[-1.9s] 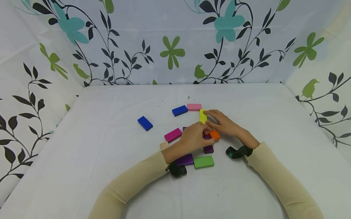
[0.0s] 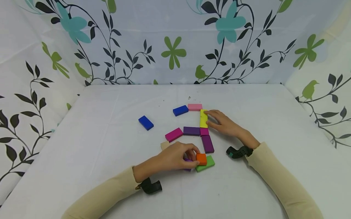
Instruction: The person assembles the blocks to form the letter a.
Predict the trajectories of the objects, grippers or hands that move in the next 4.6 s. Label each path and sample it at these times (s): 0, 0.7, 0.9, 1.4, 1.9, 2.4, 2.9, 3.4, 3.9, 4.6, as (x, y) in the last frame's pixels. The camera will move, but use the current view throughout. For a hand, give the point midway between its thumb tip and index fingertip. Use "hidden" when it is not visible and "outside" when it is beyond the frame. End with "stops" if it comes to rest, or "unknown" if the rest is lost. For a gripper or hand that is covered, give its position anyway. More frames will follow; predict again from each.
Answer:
small orange block: (201, 159) (211, 154) stops
shiny violet block: (188, 164) (188, 164) (188, 164) (188, 164) (188, 164) (188, 164) (188, 164) (188, 164) (182, 162) (180, 164)
left hand: (196, 159) (205, 154) (207, 157) (207, 157) (207, 155) (205, 154) (199, 168) (196, 169) (189, 162) (184, 165)

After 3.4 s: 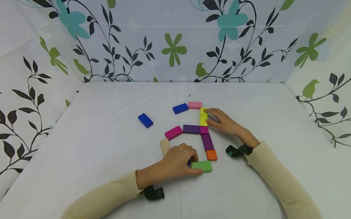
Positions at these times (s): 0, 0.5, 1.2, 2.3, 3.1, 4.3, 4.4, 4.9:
shiny violet block: (189, 163) (183, 161) (180, 163) stops
left hand: (196, 167) (189, 161) (184, 164) (184, 143) (162, 124) (145, 121) stops

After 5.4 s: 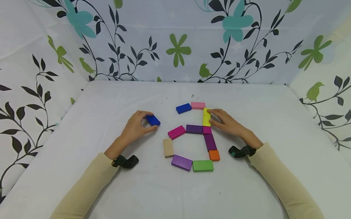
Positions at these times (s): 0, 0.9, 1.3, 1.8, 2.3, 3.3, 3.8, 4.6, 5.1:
blue block: (152, 120) (161, 120) (168, 122) (175, 123) (184, 128) (199, 144) (205, 149) (213, 160) (213, 161)
left hand: (152, 121) (161, 122) (167, 123) (173, 125) (182, 129) (198, 144) (205, 150) (212, 161) (211, 158)

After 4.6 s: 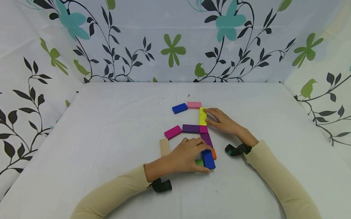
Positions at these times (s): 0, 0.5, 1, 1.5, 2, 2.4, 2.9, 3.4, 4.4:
blue block: (208, 159) (208, 160) (210, 161) (212, 164) (219, 161) (220, 161) (221, 164) stops
left hand: (208, 160) (206, 157) (206, 160) (207, 163) (214, 160) (215, 160) (217, 162) (219, 165) (209, 158)

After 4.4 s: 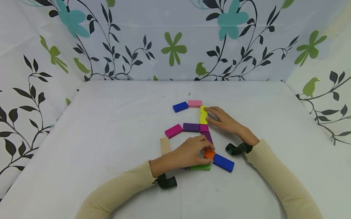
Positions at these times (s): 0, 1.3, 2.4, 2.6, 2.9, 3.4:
left hand: (210, 157) (192, 128) (169, 111) (170, 109) (172, 108) unknown

